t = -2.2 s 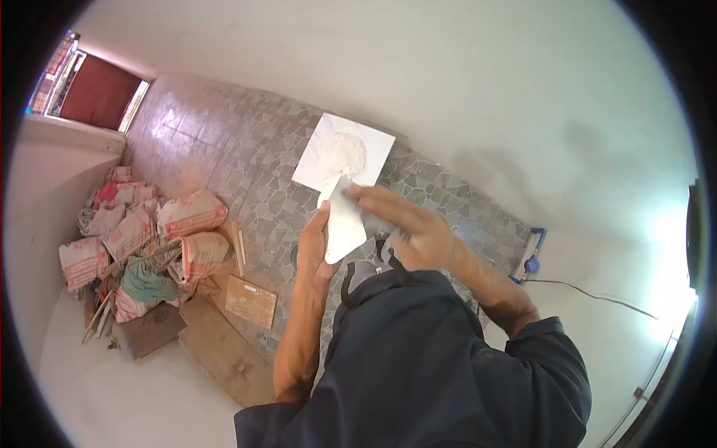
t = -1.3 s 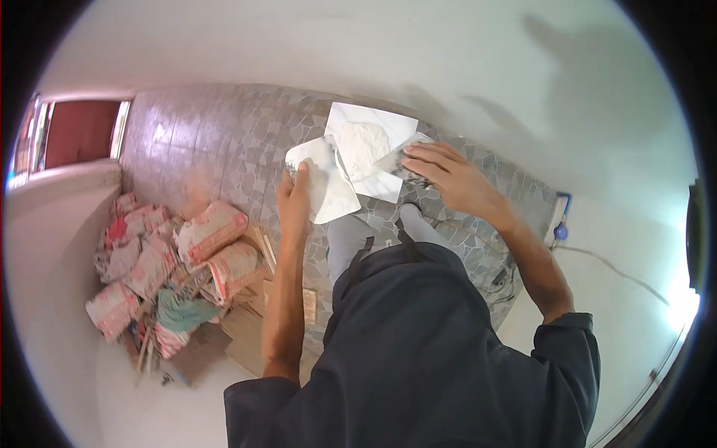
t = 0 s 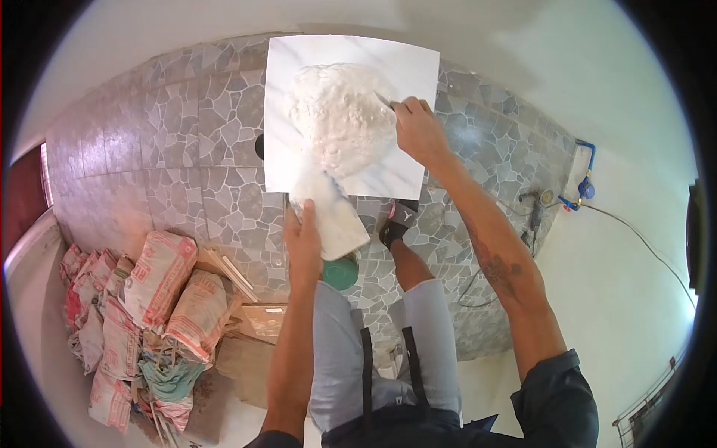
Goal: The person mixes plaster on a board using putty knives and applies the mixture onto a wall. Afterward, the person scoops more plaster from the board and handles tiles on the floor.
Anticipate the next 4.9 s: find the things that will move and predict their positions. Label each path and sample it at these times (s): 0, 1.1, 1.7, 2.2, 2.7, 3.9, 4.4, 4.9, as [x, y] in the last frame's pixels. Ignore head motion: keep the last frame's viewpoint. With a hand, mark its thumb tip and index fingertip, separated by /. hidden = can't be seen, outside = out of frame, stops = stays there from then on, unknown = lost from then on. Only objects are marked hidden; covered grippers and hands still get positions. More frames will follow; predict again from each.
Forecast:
white plaster-coated putty knife: [332, 218] [312, 228] [325, 222] [340, 231] [404, 241] [337, 124] [316, 144] [320, 141]
steel putty knife with black grip: [387, 103] [368, 106] [377, 120] [402, 108] [429, 152] [382, 135] [406, 143] [409, 161]
left hand: [308, 202]/[310, 195] [291, 218]/[297, 214] [304, 211]/[311, 209] [317, 222]/[319, 220] [376, 236]/[380, 229] [318, 117]/[319, 105] [293, 151]/[293, 139] [294, 149]/[298, 136]
right hand: [400, 120]/[395, 106] [391, 116]/[383, 107] [395, 135]/[386, 121] [421, 121]/[415, 111] [438, 149]/[436, 152] [413, 125]/[391, 134] [435, 143]/[417, 143] [426, 168]/[416, 160]

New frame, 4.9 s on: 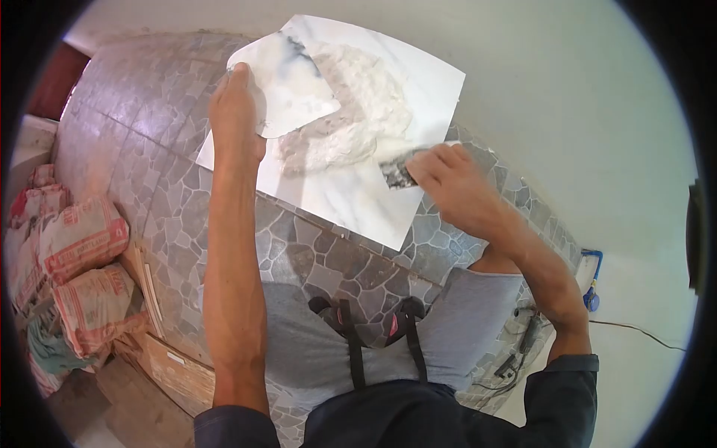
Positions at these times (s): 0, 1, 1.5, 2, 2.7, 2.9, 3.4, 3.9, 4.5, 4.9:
steel putty knife with black grip: [403, 167] [407, 150] [400, 167] [397, 170] [407, 160] [402, 162] [410, 158] [407, 164] [402, 183] [403, 180]
left hand: [243, 66]/[260, 67] [249, 73]/[266, 72] [249, 71]/[269, 70] [244, 80]/[253, 75] [270, 68]/[280, 75] [268, 68]/[279, 74] [264, 67]/[278, 71] [263, 64]/[276, 67] [256, 67]/[271, 66] [262, 62]/[277, 63]
right hand: [429, 186]/[416, 166] [442, 168]/[428, 152] [418, 187]/[412, 174] [407, 204]/[407, 194] [413, 200]/[414, 192] [408, 197]/[411, 189] [414, 193]/[415, 186] [405, 193]/[408, 185] [400, 216]/[400, 202] [407, 210]/[407, 199]

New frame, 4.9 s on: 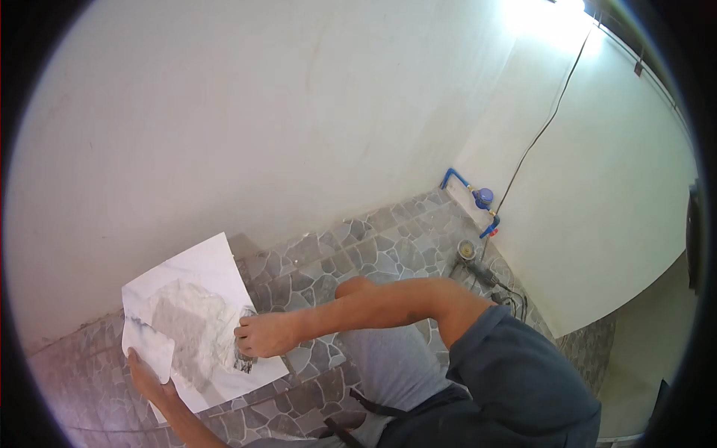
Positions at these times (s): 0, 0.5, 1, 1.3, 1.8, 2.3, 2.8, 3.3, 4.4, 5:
white plaster-coated putty knife: [148, 347] [150, 346] [151, 342] [149, 341] [152, 341] [153, 340] [179, 333] [177, 335] [155, 347] [165, 345]
steel putty knife with black grip: [242, 340] [235, 337] [227, 332] [218, 329] [219, 318] [223, 318] [206, 297] [215, 314] [227, 354] [180, 307]
left hand: [130, 347]/[137, 339] [134, 354]/[134, 343] [129, 346]/[135, 337] [130, 344]/[135, 337] [133, 342]/[137, 335] [135, 340]/[138, 334] [158, 332]/[165, 327] [157, 331]/[167, 326] [133, 345]/[136, 336] [144, 343]/[152, 334]
right hand: [262, 351]/[256, 346] [254, 334]/[248, 335] [242, 321]/[234, 321] [240, 323]/[225, 325] [243, 315]/[230, 316] [249, 312]/[232, 315] [224, 295]/[219, 290] [246, 304]/[221, 306] [231, 344]/[228, 343] [204, 321]/[197, 315]

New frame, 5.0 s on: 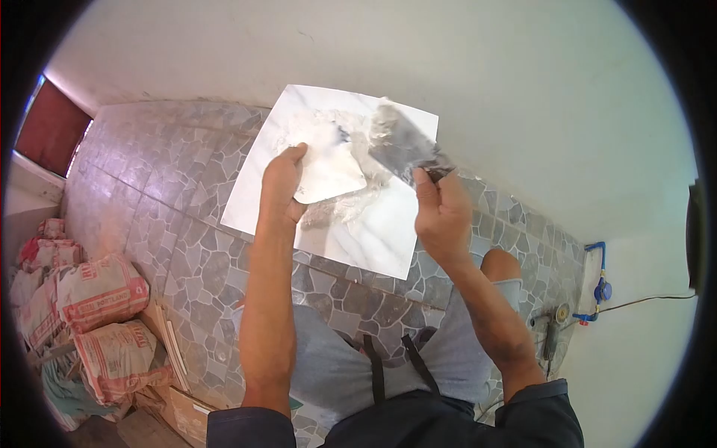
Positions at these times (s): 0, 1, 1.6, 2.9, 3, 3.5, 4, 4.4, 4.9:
white plaster-coated putty knife: [326, 162] [319, 155] [326, 158] [337, 182] [338, 179] [362, 165] [507, 167] hidden hidden
steel putty knife with black grip: [404, 144] [435, 184] [408, 167] [386, 183] [399, 180] [479, 195] [594, 212] hidden hidden
left hand: [306, 143]/[318, 143] [294, 135]/[306, 133] [303, 141]/[313, 137] [341, 167]/[343, 158] [344, 177]/[338, 155] [352, 145]/[360, 145] [484, 131]/[478, 130] unknown
right hand: [421, 178]/[417, 168] [445, 178]/[440, 178] [422, 155]/[415, 154] [403, 204]/[391, 190] [420, 204]/[409, 189] [492, 203]/[487, 209] [611, 224]/[602, 211] unknown

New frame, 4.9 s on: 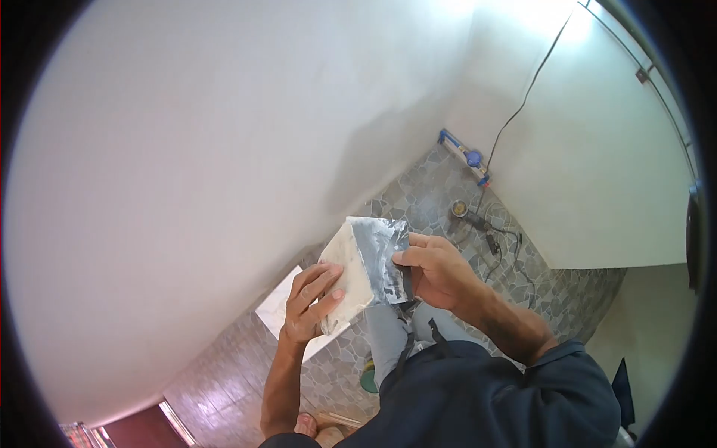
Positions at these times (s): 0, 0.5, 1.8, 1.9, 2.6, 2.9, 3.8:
white plaster-coated putty knife: [344, 276] [309, 276] [287, 309] [290, 315] [288, 317] [287, 317] [274, 310]
steel putty knife with black grip: [382, 258] [342, 282] [348, 237] [343, 234] [337, 230] [336, 233] [314, 219]
left hand: [351, 300]/[343, 288] [306, 295]/[302, 288] [275, 309]/[275, 300] [277, 315]/[276, 305] [276, 315]/[276, 307] [274, 315]/[276, 309] [259, 307]/[267, 303]
right hand: [398, 253]/[384, 248] [361, 280]/[351, 268] [350, 240]/[350, 235] [346, 236]/[346, 231] [338, 231]/[338, 227] [336, 234]/[337, 230] [314, 221]/[314, 215]

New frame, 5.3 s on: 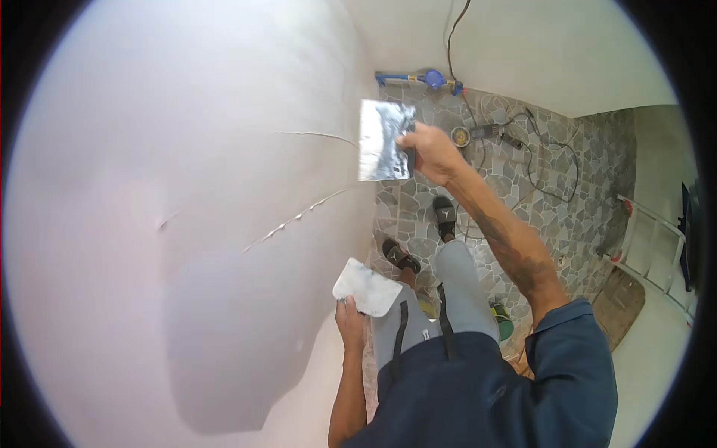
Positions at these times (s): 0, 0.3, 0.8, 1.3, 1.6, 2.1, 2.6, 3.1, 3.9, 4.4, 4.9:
white plaster-coated putty knife: [365, 288] [381, 276] [379, 258] [378, 269] [372, 274] [373, 282] [373, 293] [371, 288] [361, 276] [370, 269] [368, 279]
steel putty knife with black grip: [385, 140] [395, 168] [374, 161] [352, 144] [331, 140] [244, 158] [115, 208] [393, 150] [383, 177] [371, 177] [338, 177]
left hand: [349, 297]/[352, 286] [365, 282]/[365, 275] [366, 263]/[362, 260] [362, 279]/[365, 274] [353, 282]/[358, 272] [352, 295]/[359, 282] [353, 304]/[360, 289] [349, 301]/[353, 286] [345, 283]/[345, 274] [355, 275]/[357, 270] [349, 286]/[356, 278]
right hand: [400, 139]/[393, 133] [398, 168]/[396, 165] [376, 161]/[375, 160] [353, 144]/[349, 142] [332, 137]/[327, 138] [240, 148]/[234, 151] [116, 165]/[122, 161] [406, 150]/[400, 143] [386, 177]/[384, 175] [373, 178]/[371, 175] [342, 177]/[337, 175]

